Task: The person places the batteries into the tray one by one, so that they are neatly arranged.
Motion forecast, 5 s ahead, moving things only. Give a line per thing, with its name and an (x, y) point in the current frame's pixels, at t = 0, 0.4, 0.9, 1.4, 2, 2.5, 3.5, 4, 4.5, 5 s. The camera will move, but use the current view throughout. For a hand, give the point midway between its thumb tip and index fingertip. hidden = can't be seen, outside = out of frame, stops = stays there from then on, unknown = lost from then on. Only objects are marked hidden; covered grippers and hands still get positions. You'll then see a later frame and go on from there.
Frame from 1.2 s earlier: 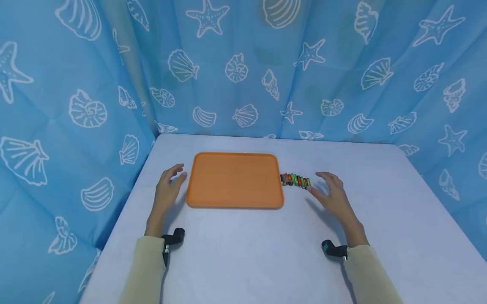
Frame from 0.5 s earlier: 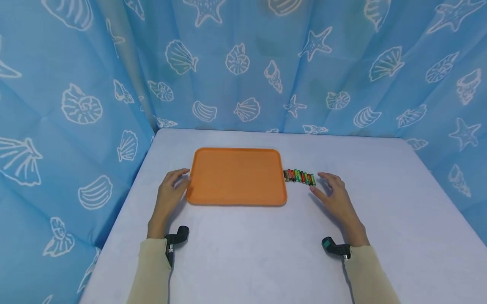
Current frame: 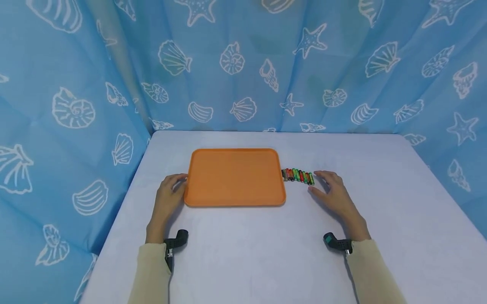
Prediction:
green battery: (312, 178) (312, 178) (312, 180) (314, 179) (303, 173) (291, 173) (259, 171) (251, 170) (236, 171) (225, 172)
right hand: (313, 178) (314, 178) (313, 180) (314, 179) (303, 173) (292, 172) (262, 172) (253, 171) (240, 171) (229, 173)

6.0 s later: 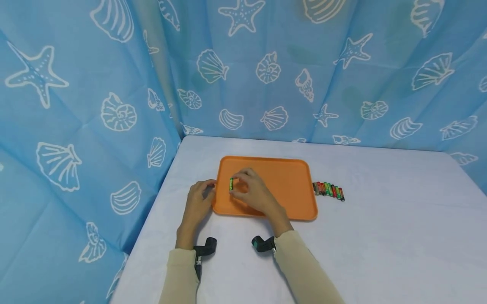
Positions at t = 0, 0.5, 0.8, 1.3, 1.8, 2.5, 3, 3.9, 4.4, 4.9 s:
green battery: (231, 184) (225, 187) (221, 185) stops
right hand: (235, 185) (230, 185) (226, 185) (225, 186) (239, 185) (267, 183) (292, 189) (337, 192) (343, 195) (342, 193)

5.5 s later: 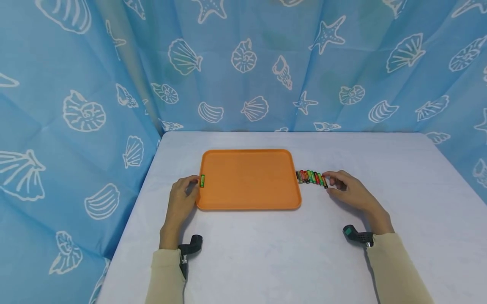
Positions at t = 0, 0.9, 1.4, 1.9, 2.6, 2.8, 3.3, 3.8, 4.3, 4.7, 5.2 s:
red and black battery: (326, 182) (326, 179) (311, 177) (280, 178) (255, 177) (249, 178) (238, 178) (223, 180) (211, 180) (207, 179) (206, 180)
right hand: (326, 181) (325, 179) (311, 178) (281, 178) (258, 178) (252, 178) (240, 179) (226, 180) (215, 181) (211, 181) (210, 181)

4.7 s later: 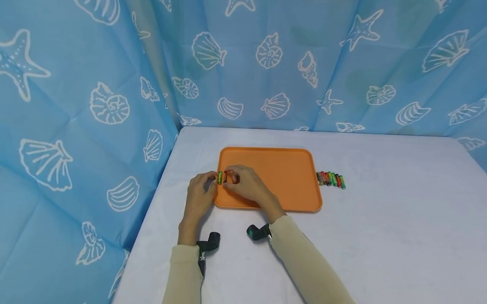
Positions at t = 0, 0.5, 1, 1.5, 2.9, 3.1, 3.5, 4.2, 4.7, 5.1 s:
right hand: (229, 178) (228, 178) (229, 177) (231, 178) (248, 180) (258, 180) (281, 184) (318, 183) (339, 180) (343, 182)

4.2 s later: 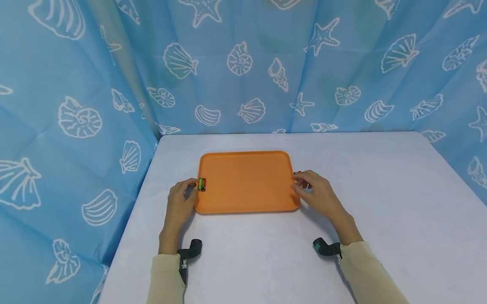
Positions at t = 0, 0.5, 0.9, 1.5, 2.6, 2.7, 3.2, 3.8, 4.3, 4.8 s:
green battery: (319, 179) (319, 179) (319, 179) (320, 179) (303, 178) (298, 178) (274, 179) (256, 182) (243, 183) (230, 185)
right hand: (294, 182) (314, 178) (318, 180) (320, 180) (304, 178) (300, 179) (276, 180) (259, 183) (246, 184) (234, 186)

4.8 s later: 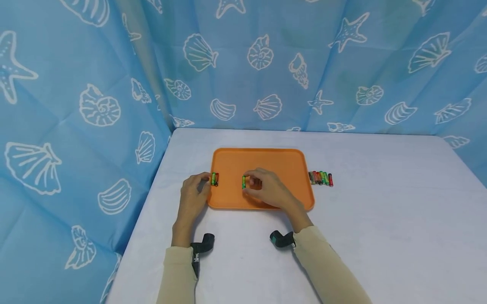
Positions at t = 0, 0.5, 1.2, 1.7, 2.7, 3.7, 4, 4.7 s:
green battery: (244, 182) (233, 181) (224, 179) stops
right hand: (248, 183) (237, 183) (228, 181) (225, 179) (243, 179) (287, 182) (295, 182) (329, 176)

